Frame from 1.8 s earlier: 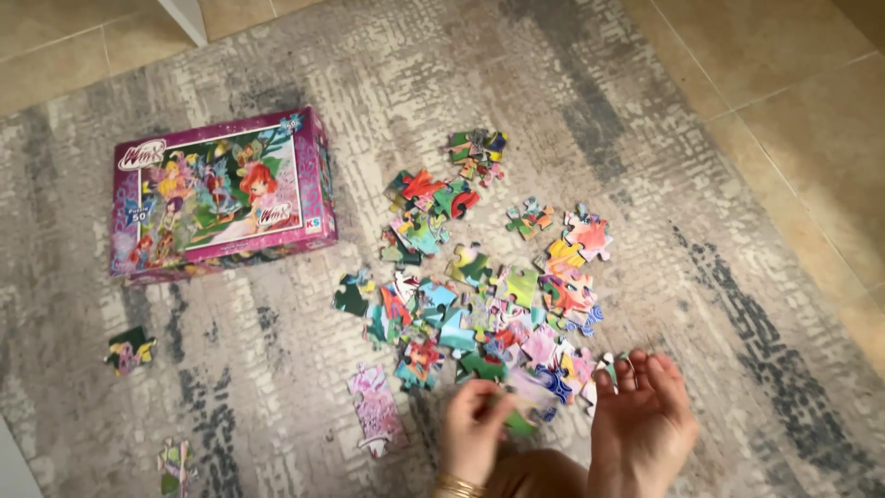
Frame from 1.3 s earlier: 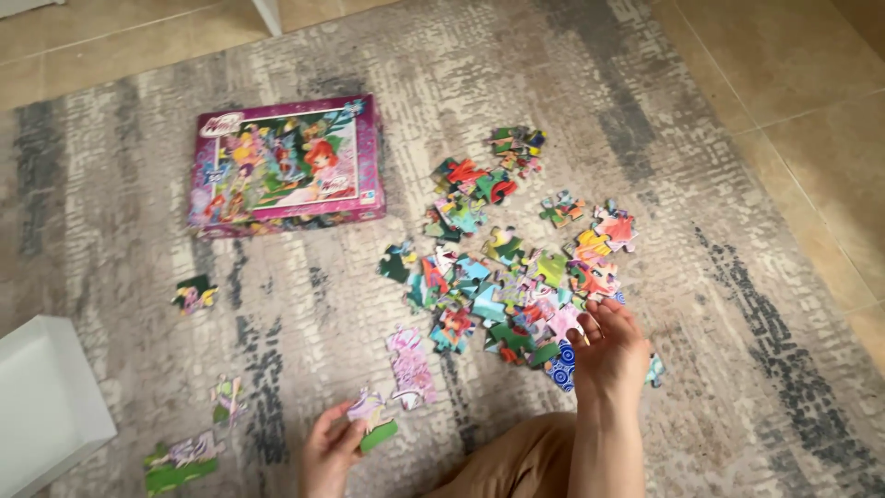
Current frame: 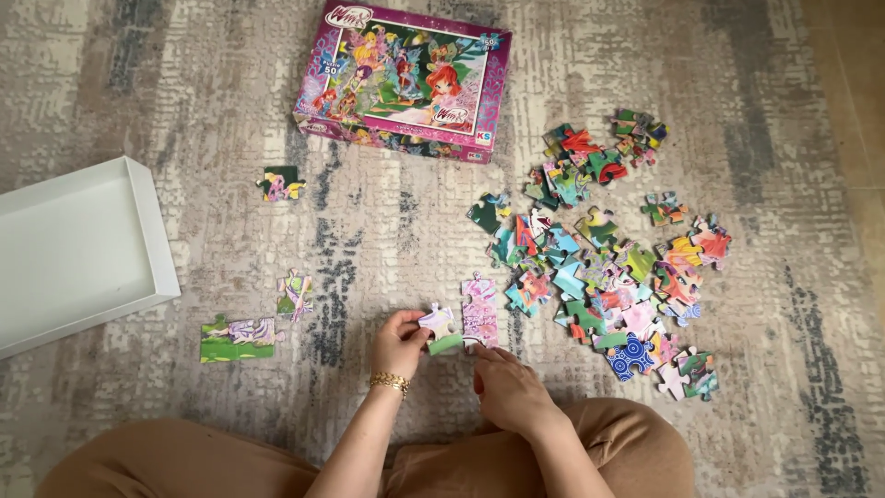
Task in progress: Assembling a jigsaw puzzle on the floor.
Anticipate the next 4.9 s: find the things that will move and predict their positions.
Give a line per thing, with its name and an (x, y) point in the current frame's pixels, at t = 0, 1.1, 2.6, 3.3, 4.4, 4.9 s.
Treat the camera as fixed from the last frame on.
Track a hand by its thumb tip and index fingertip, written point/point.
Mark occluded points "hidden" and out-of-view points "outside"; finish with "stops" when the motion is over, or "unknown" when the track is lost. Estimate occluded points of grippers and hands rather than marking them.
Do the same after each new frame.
lilac puzzle piece with green edge: (441, 331) (322, 365) (232, 339) stops
left hand: (427, 330)/(424, 318) (260, 388)/(269, 348) (249, 424)/(281, 352) (285, 369)/(291, 340) (276, 380)/(281, 341) (289, 378)/(291, 338)
right hand: (490, 396)/(483, 391) (354, 356)/(356, 352) (320, 322)/(286, 287) (301, 306)/(304, 270) (314, 299)/(321, 288) (311, 278)/(296, 269)

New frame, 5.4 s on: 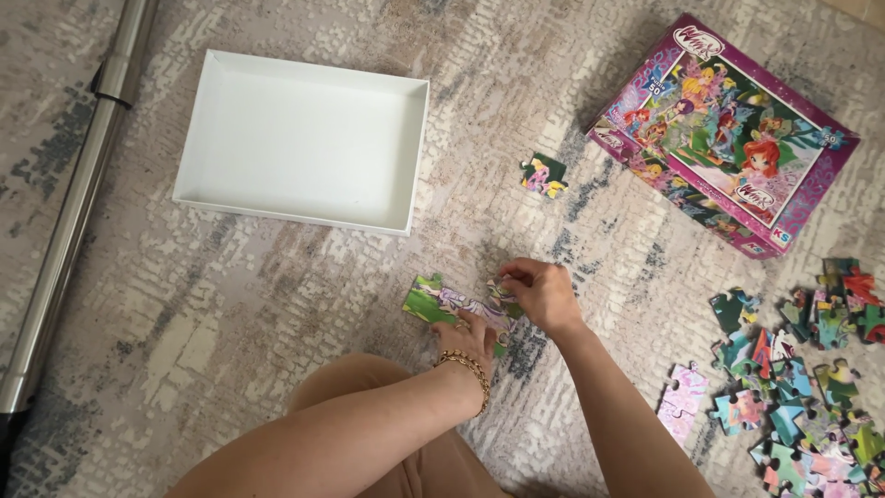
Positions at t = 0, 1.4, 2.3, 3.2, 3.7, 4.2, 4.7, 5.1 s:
green puzzle piece with pink stripes: (505, 295) (477, 276) (477, 278) (481, 261) stops
left hand: (474, 358)/(479, 325) (478, 370)/(485, 335) (478, 399)/(485, 348) (505, 429)/(507, 384) outside/(601, 473) outside/(710, 469) (856, 496)/outside outside
right hand: (507, 283)/(504, 271) (492, 271)/(492, 266) (487, 277)/(497, 263) unknown

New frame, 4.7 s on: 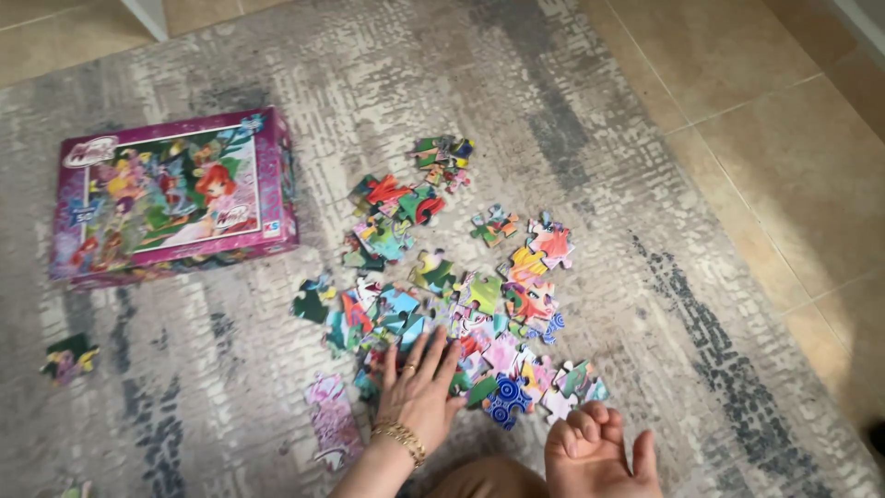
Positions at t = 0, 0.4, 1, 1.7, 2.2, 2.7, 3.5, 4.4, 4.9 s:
lime green puzzle piece: (483, 290) (483, 290) (452, 330) outside outside outside outside outside outside
lilac and green patterned puzzle piece: (433, 273) (433, 273) hidden hidden hidden hidden hidden hidden (422, 302)
left hand: (461, 400)/(457, 340) (477, 308)/(452, 278) (425, 324)/(424, 310) outside outside outside outside (255, 480)/(248, 468) (428, 328)/(401, 287)
right hand: (648, 430)/(614, 418) (634, 413)/(600, 405) (613, 397)/(584, 392) outside outside outside outside (488, 400)/(495, 385) (523, 372)/(524, 356)

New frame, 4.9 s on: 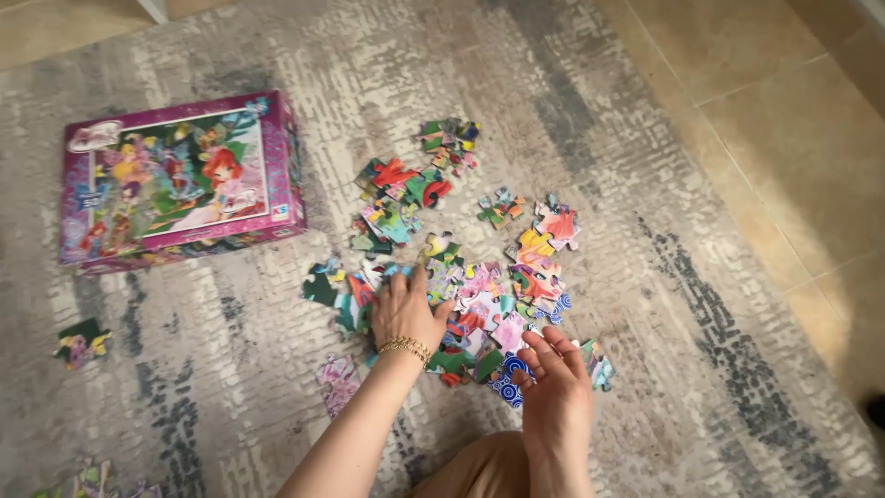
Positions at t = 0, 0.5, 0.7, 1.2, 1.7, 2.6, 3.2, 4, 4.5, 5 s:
lilac and green patterned puzzle piece: (441, 279) (442, 327) (416, 369) outside (228, 466) (173, 455) (169, 464) (127, 484) (110, 486) (110, 486)
left hand: (450, 304)/(422, 263) (433, 339)/(429, 326) (387, 395)/(389, 376) outside outside outside outside outside outside outside
right hand: (549, 345)/(549, 330) (542, 346)/(542, 332) (482, 363)/(478, 350) outside/(252, 496) (209, 497)/outside (135, 479)/(144, 469) (121, 495)/(134, 481) outside (172, 493)/(141, 491) (524, 414)/(532, 403)

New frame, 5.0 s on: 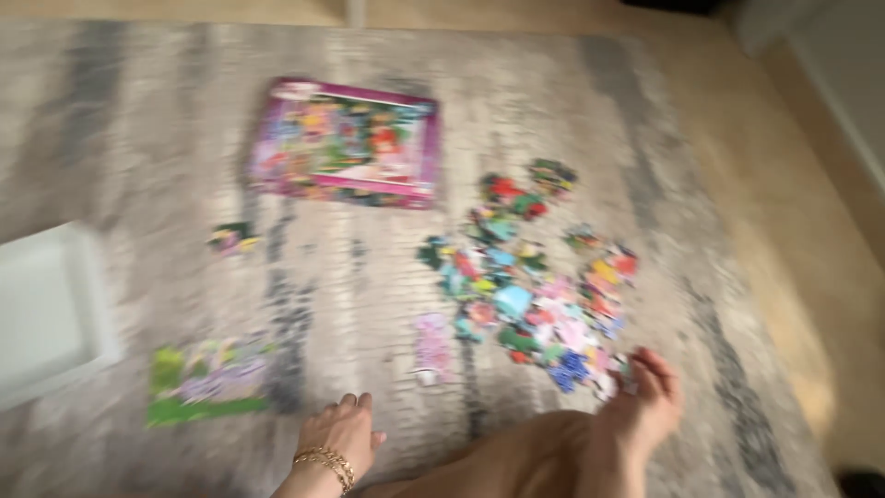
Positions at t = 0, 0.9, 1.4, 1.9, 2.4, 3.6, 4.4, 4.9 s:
red and pink puzzle piece: hidden (579, 315) (562, 312) (400, 373) (447, 404) (439, 376) stops
left hand: (379, 438)/(363, 406) (566, 317)/(568, 307) (569, 314)/(553, 299) (397, 363)/(398, 351) (430, 413)/(430, 418) (431, 367)/(414, 379) (444, 385)/(425, 333) (470, 375)/(459, 330)
right hand: (642, 366)/(653, 357) (692, 383)/(699, 376) (690, 384)/(700, 377) (542, 372)/(532, 354) (465, 402)/(459, 389) (457, 386)/(449, 355) (550, 351)/(542, 327) (680, 365)/(685, 352)

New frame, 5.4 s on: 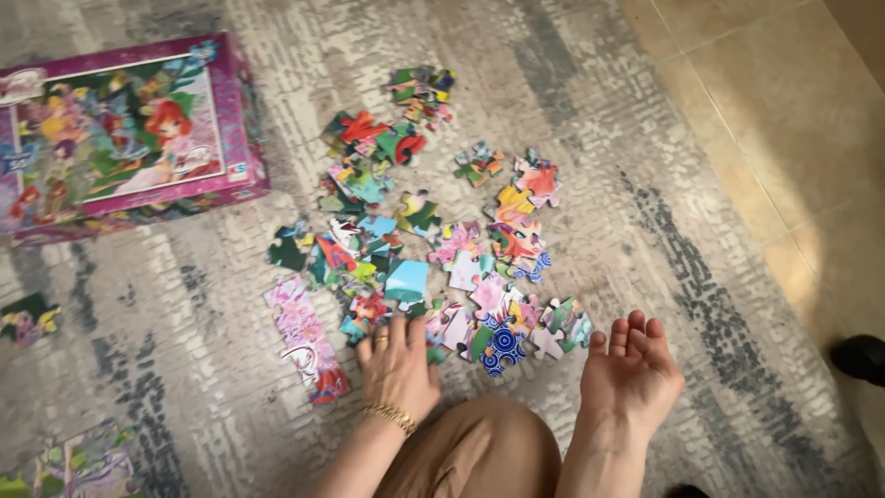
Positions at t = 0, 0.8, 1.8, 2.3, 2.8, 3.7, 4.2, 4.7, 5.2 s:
pink and white puzzle piece: (491, 293) (494, 299) (256, 394) (287, 408) (273, 408) (255, 365) (240, 378) (242, 377) (243, 371)
left hand: (430, 370)/(421, 320) (495, 312)/(485, 282) (223, 427)/(221, 412) (253, 428)/(246, 417) (242, 425)/(243, 420) (239, 370)/(234, 354) (246, 408)/(236, 374) (258, 402)/(245, 368) (288, 417)/(260, 371)
right hand: (639, 334)/(655, 327) (635, 328)/(650, 316) (331, 426)/(304, 397) (336, 441)/(298, 413) (341, 435)/(303, 401) (337, 436)/(302, 404) (335, 431)/(303, 401) (333, 445)/(301, 403) (334, 433)/(314, 392)

